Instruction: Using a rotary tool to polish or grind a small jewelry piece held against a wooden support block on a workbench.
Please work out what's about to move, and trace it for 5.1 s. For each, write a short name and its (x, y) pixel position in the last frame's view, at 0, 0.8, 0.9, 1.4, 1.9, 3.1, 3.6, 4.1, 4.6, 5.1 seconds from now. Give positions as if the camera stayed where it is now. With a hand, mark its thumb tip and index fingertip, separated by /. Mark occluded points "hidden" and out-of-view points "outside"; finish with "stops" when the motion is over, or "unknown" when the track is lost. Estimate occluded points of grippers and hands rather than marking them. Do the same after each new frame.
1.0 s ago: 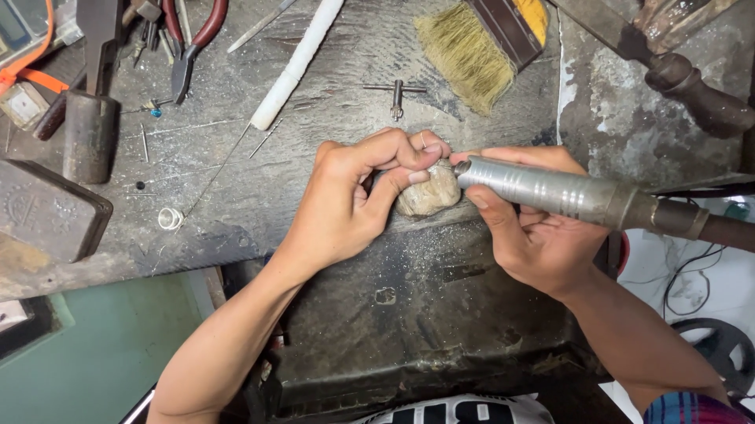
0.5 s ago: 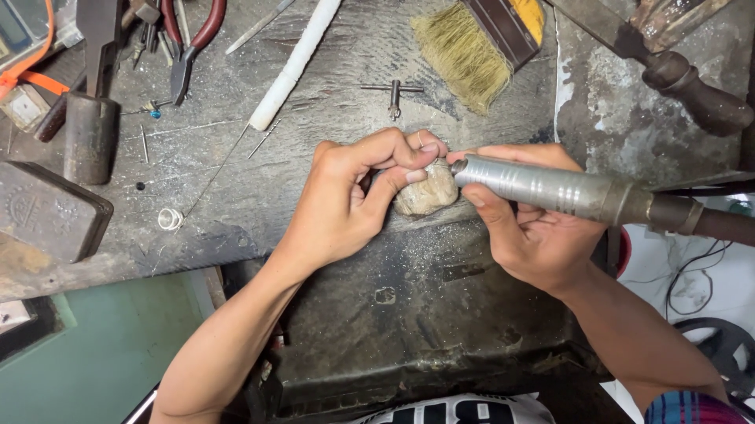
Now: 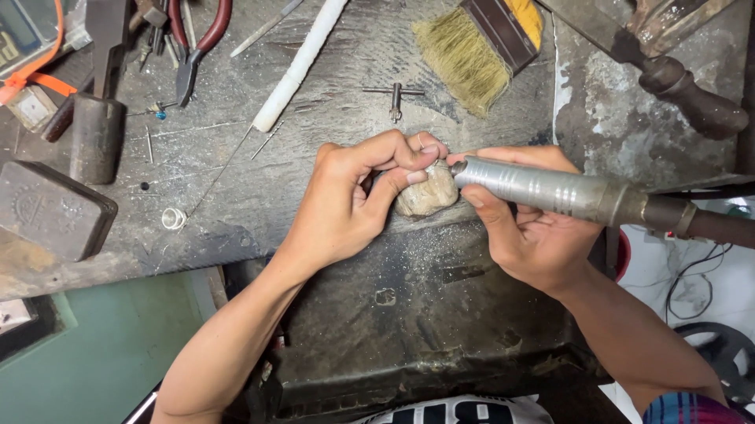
silver rotary tool handpiece: (552, 191) (549, 198) (549, 198) (548, 202) (588, 202) (579, 181) (555, 202) (545, 204) stops
wide silver ring: (433, 164) (437, 164) (437, 165) (435, 164) (424, 154) (418, 158) (421, 161) stops
left hand: (420, 166)/(425, 171) (419, 166)/(430, 170) (421, 167)/(428, 172) (418, 163)/(426, 170) (419, 165)/(426, 134) (418, 173)/(413, 139) (418, 173)/(419, 145) stops
right hand: (472, 190)/(488, 157) (464, 195)/(484, 158) (463, 196)/(483, 159) (468, 200)/(487, 157) (508, 199)/(535, 156) (507, 173)/(531, 137) (479, 206)/(476, 166) (473, 201)/(487, 162) stops

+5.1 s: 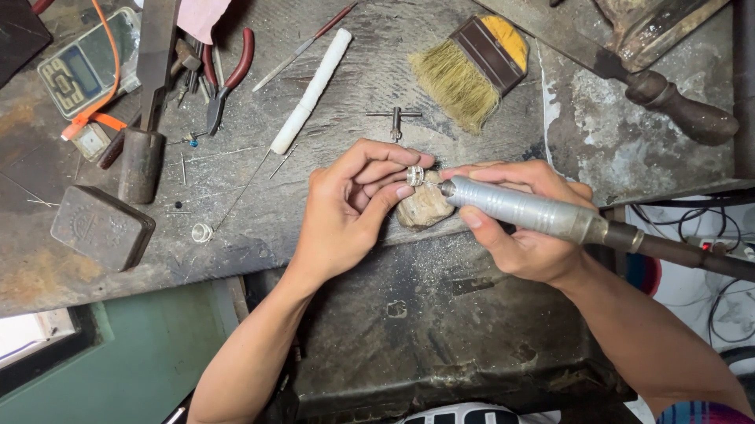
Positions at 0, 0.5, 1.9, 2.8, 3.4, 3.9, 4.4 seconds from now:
silver rotary tool handpiece: (526, 211) (527, 212) (536, 225) (570, 182) (555, 180) (544, 191) (543, 198)
wide silver ring: (415, 175) (415, 174) (365, 160) (362, 157) (429, 166) (432, 172) (431, 175)
white wax stick: (313, 92) (313, 92) (426, 132) (341, 112) stops
left hand: (411, 185)/(413, 162) (411, 184)/(413, 161) (399, 196)/(401, 181) (387, 186)/(387, 154) (423, 173)/(429, 144) (419, 177)/(431, 175) (423, 182)/(425, 182)
right hand: (461, 208)/(474, 173) (463, 209)/(474, 175) (474, 230)/(485, 185) (526, 182)/(536, 144) (509, 182)/(526, 153) (497, 193)/(517, 162) (490, 201)/(516, 166)

